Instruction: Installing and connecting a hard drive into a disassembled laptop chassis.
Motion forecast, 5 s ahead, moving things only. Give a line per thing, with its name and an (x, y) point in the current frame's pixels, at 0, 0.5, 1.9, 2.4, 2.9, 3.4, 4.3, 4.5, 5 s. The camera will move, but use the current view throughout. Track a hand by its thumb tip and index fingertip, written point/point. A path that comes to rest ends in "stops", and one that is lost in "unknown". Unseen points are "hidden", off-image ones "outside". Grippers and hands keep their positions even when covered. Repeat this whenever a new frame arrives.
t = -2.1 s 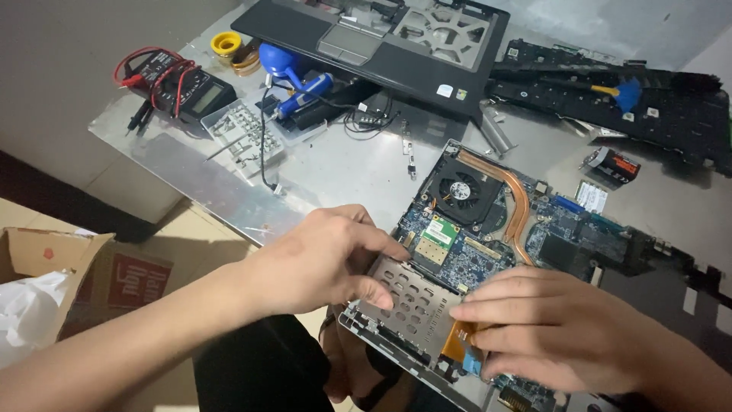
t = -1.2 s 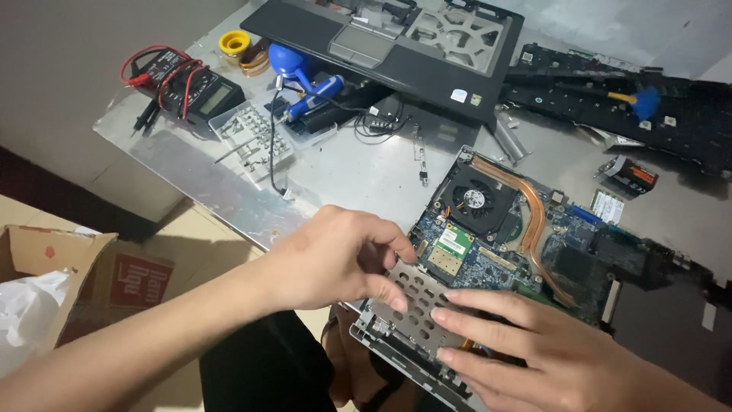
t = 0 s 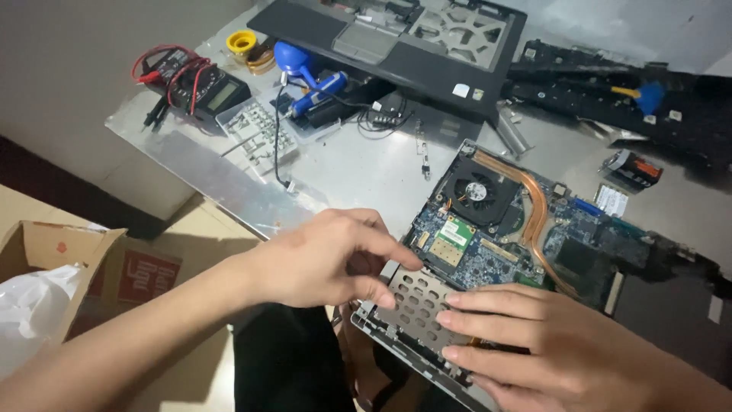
perforated metal drive cage with orange ribbon cable: (421, 309) (420, 305) (429, 305) (498, 216) (492, 226) (487, 251) (455, 324) (442, 324) (433, 320)
left hand: (392, 311)/(420, 268) (385, 279)/(413, 254) (400, 301)/(423, 256) (402, 341)/(423, 239) (404, 327)/(432, 299) (423, 345)/(391, 320) (439, 360)/(461, 338) (434, 365)/(453, 342) (426, 361)/(455, 322)
right hand: (480, 388)/(441, 359) (477, 403)/(444, 357) (492, 380)/(460, 346) (550, 183)/(520, 201) (613, 189)/(557, 204) (590, 256)/(536, 263) (527, 370)/(504, 346) (519, 375)/(501, 357) (527, 372)/(505, 374)

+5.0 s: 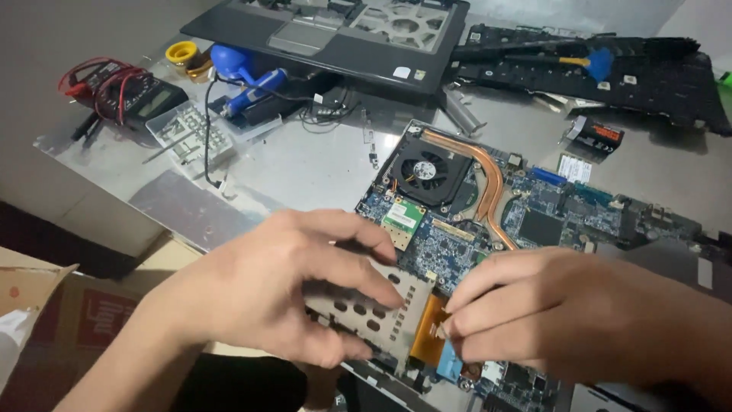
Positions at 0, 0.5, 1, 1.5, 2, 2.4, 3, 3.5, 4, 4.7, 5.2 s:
perforated metal drive cage with orange ribbon cable: (373, 310) (375, 318) (392, 306) (374, 302) (380, 295) (371, 282) (368, 281) (375, 289) (377, 286) (381, 298) (372, 292)
left hand: (365, 360)/(398, 309) (367, 364)/(400, 316) (363, 331)/(386, 310) (300, 306)/(335, 262) (271, 352)/(313, 310) (253, 356)/(312, 297) (240, 356)/(319, 309) (301, 306)/(306, 304) (310, 362)/(328, 304) (318, 398)/(322, 310) (311, 383)/(320, 292)
right hand: (487, 361)/(459, 366) outside/(464, 395) outside/(468, 385) (435, 409)/(380, 341) (463, 370)/(412, 305) (444, 389)/(389, 338) (440, 388)/(385, 336) (461, 353)/(412, 292) (402, 311)/(400, 267) (302, 269)/(353, 224) (316, 326)/(351, 228)

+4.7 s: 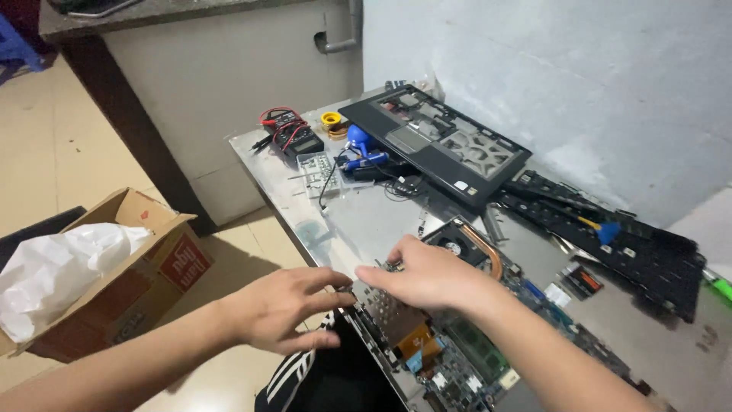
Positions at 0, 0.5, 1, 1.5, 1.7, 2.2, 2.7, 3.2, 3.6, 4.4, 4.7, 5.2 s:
perforated metal drive cage with orange ribbon cable: (391, 311) (388, 306) (400, 303) (414, 312) (411, 311) (393, 302) (382, 299) (388, 311) (387, 308) (389, 306) (411, 333) (407, 333)
silver slotted metal card reader plate: hidden hidden (366, 301) (366, 301) (366, 301) hidden hidden hidden hidden hidden (384, 287) (378, 299)
left hand: (337, 343)/(355, 302) (333, 338)/(357, 293) (364, 305)/(376, 285) (366, 328)/(400, 312) (367, 324)/(397, 311) (356, 287)/(385, 272) (361, 284)/(389, 278) (365, 296)/(388, 287) (368, 293)/(385, 285) (368, 245)/(381, 241) (368, 321)/(396, 292) (361, 324)/(424, 307)
right hand: (358, 271)/(392, 263) (352, 305)/(390, 265) (371, 324)/(405, 256) (387, 342)/(431, 270) (388, 340)/(431, 271) (374, 334)/(397, 282) (377, 326)/(379, 301) (561, 388)/(587, 353) (488, 367)/(510, 315) (358, 332)/(401, 283) (405, 356)/(436, 310) (417, 360)/(439, 314)

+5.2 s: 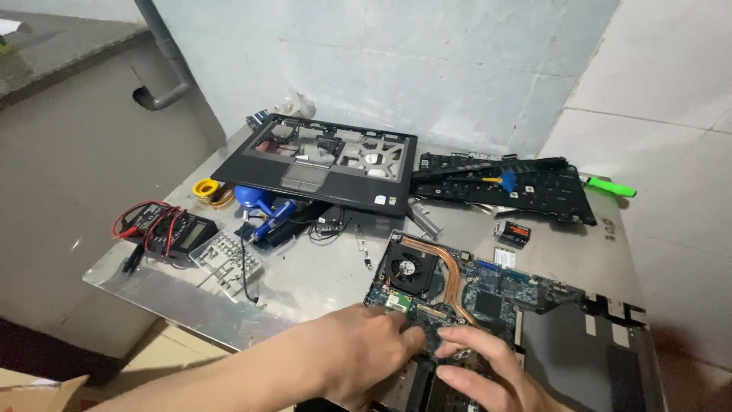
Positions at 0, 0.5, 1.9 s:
perforated metal drive cage with orange ribbon cable: (421, 387) (433, 382) (449, 374)
silver slotted metal card reader plate: (387, 390) (370, 330) (356, 324)
left hand: (372, 406)/(416, 342) (345, 375)/(377, 334) (338, 360)/(361, 317)
right hand: (443, 406)/(440, 349) (452, 404)/(448, 342) (448, 377)/(436, 339)

